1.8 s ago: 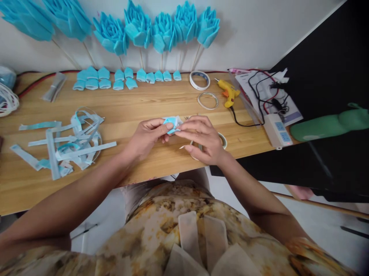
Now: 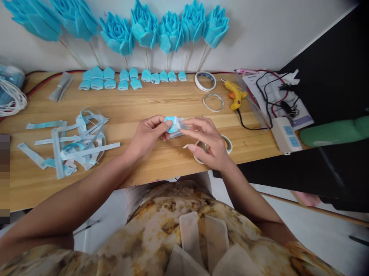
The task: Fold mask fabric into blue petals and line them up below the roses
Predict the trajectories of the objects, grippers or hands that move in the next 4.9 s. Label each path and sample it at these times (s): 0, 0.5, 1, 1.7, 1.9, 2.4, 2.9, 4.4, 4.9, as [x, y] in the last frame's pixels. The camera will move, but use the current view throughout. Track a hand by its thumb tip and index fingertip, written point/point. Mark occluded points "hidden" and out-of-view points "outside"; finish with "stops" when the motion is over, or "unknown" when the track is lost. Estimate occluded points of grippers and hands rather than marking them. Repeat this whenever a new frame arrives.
left hand: [177, 121]/[172, 129] [179, 123]/[173, 130] [177, 120]/[173, 128] [180, 123]/[175, 129] [179, 123]/[175, 129] [177, 122]/[173, 129] [181, 125]/[175, 131] [186, 131]/[178, 133] [182, 128]/[174, 135]
right hand: [187, 146]/[177, 133] [182, 152]/[173, 142] [187, 148]/[180, 140] [177, 148]/[171, 134] [177, 147]/[170, 132] [193, 140]/[184, 126] [186, 150]/[176, 142] [194, 131]/[181, 128] [190, 135]/[179, 129]

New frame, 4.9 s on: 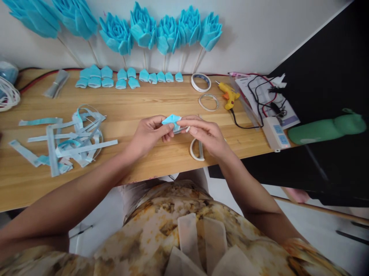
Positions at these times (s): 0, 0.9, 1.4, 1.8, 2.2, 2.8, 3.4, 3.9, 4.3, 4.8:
folded blue mask-fabric petal: [172, 122] [171, 121] [173, 123] [174, 124] [175, 125] [174, 124] [175, 126] [176, 130] stops
right hand: [187, 130]/[177, 125] [190, 128]/[178, 121] [179, 124]/[179, 123] [179, 125]/[180, 124] [179, 124]/[180, 124] [184, 121]/[180, 123] [187, 129]/[176, 121] [183, 149]/[173, 135] [190, 153]/[176, 123] [194, 147]/[183, 113]

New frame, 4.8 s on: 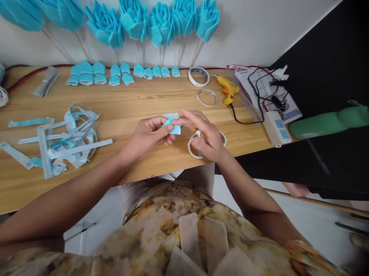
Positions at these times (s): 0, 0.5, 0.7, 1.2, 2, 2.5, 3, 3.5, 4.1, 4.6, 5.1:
right hand: [190, 145]/[178, 109] [186, 135]/[173, 130] [187, 135]/[175, 123] [192, 131]/[175, 124] [181, 152]/[170, 125] [191, 147]/[179, 112] [188, 144]/[174, 130] [183, 143]/[171, 131] [181, 142]/[170, 132] [189, 134]/[174, 128] [189, 150]/[173, 134]

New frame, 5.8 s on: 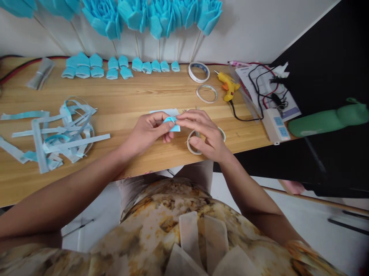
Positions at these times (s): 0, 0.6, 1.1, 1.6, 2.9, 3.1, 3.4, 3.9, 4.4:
folded blue mask-fabric petal: [172, 124] [172, 123] [173, 123] [173, 123] [173, 126] [174, 127] [173, 126] [173, 125] [176, 118]
right hand: [188, 141]/[172, 125] [182, 142]/[172, 126] [198, 119]/[177, 120] [192, 124]/[175, 124] [186, 123]/[180, 124] [183, 126]/[177, 127] [180, 127]/[176, 126] [185, 123]/[175, 117] [179, 119]/[178, 102]

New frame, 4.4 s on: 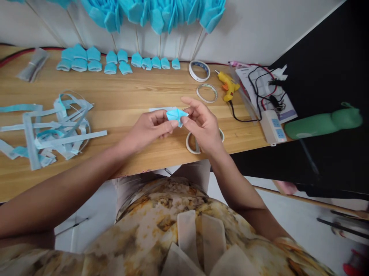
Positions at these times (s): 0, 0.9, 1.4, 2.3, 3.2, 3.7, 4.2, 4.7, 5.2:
folded blue mask-fabric petal: [176, 116] [170, 116] [167, 112] [173, 117] [170, 118] [169, 110] [165, 103] [170, 112] [172, 112]
left hand: [183, 123]/[172, 126] [178, 121]/[170, 124] [176, 118]/[169, 122] [178, 124]/[173, 131] [175, 120]/[171, 128] [174, 114]/[170, 116] [169, 110]/[160, 118] [172, 115]/[162, 125] [171, 114]/[164, 122]
right hand: [179, 117]/[178, 99] [207, 112]/[203, 105] [194, 119]/[193, 118] [188, 113]/[182, 113] [177, 116]/[171, 118] [180, 103]/[169, 91] [167, 106]/[157, 88] [171, 99]/[163, 95] [167, 104]/[162, 96]

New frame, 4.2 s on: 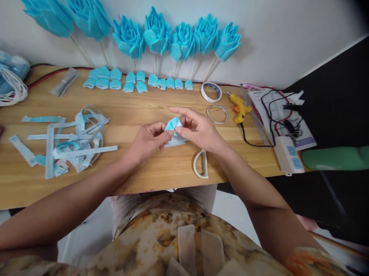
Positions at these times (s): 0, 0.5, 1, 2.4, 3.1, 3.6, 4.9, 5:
folded blue mask-fabric petal: [174, 126] [179, 134] [181, 134] [172, 131] [179, 123] [170, 103] [139, 87] [137, 87]
left hand: [178, 133]/[168, 139] [180, 138]/[169, 146] [180, 137]/[172, 143] [178, 132]/[169, 135] [177, 126]/[167, 130] [165, 104]/[160, 106] [140, 90]/[140, 84] [137, 90]/[138, 87]
right hand: [176, 128]/[168, 110] [180, 122]/[173, 117] [176, 128]/[172, 117] [176, 133]/[181, 141] [181, 122]/[184, 130] [185, 115]/[182, 112] [192, 111]/[189, 113] [193, 111]/[189, 113]

